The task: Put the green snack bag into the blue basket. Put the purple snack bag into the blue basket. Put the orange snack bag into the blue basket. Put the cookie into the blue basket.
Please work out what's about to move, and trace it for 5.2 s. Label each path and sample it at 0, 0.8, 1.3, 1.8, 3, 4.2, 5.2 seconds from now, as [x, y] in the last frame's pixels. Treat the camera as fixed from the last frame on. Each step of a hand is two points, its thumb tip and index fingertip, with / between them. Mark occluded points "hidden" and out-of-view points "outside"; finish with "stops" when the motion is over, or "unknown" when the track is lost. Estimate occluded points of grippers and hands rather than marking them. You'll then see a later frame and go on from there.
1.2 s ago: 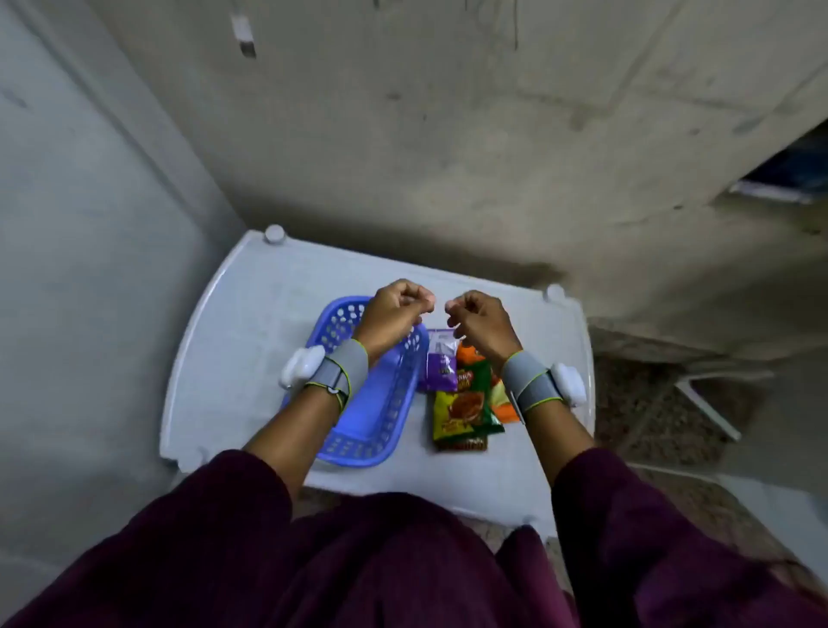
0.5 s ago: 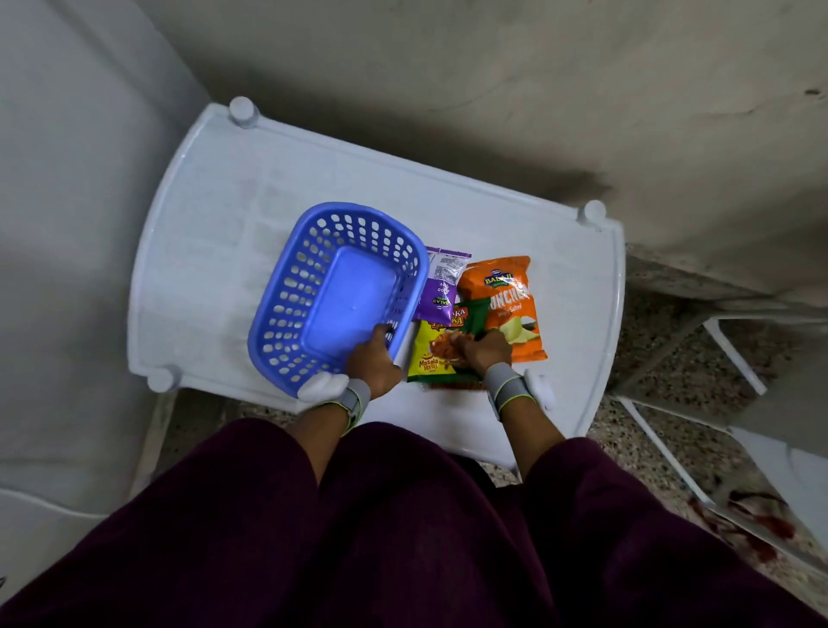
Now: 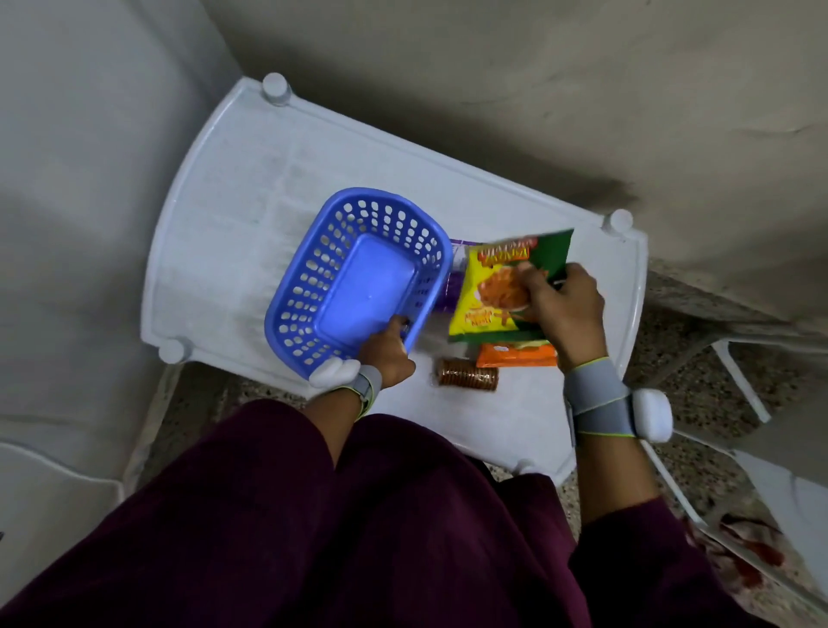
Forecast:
green and yellow snack bag: [507, 287] [381, 249] stops
purple snack bag: [454, 274] [454, 274] [466, 272] [500, 254] [363, 308] hidden hidden
orange snack bag: [517, 350] [517, 350] [517, 350] [517, 350] [506, 308] [355, 273] [367, 290]
left hand: [407, 363]/[405, 321] [406, 360]/[404, 332] [406, 363]/[405, 321] [405, 362]/[405, 321] [403, 363]/[404, 323] [328, 240]/[334, 256] [396, 354]/[365, 290]
right hand: [522, 261]/[535, 276] [383, 265]/[402, 272] [450, 288]/[466, 295] [509, 258]/[509, 264] [501, 266]/[516, 248] [361, 274]/[387, 265] [458, 383]/[463, 359]

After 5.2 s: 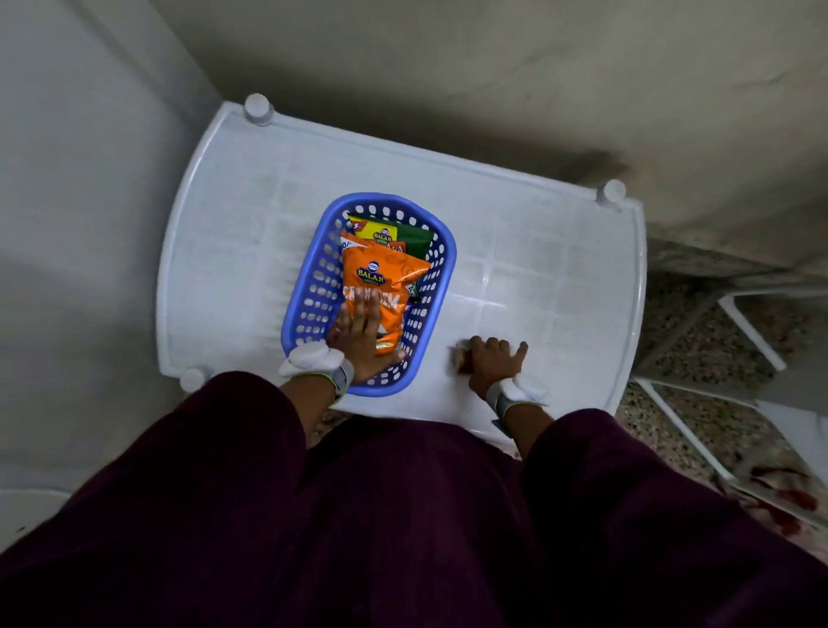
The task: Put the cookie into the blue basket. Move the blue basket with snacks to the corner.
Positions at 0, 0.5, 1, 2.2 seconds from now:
blue plastic basket: [370, 294] [370, 294] [377, 297] [219, 177]
clear-wrapped cookie pack: [471, 357] [420, 285] [350, 351] [350, 351]
left hand: [414, 351]/[373, 294] [351, 311]/[359, 290] [320, 324]/[326, 315] [148, 240]/[167, 235]
right hand: [477, 372]/[478, 347] [399, 281]/[430, 265] [409, 309]/[443, 277] [269, 235]/[282, 227]

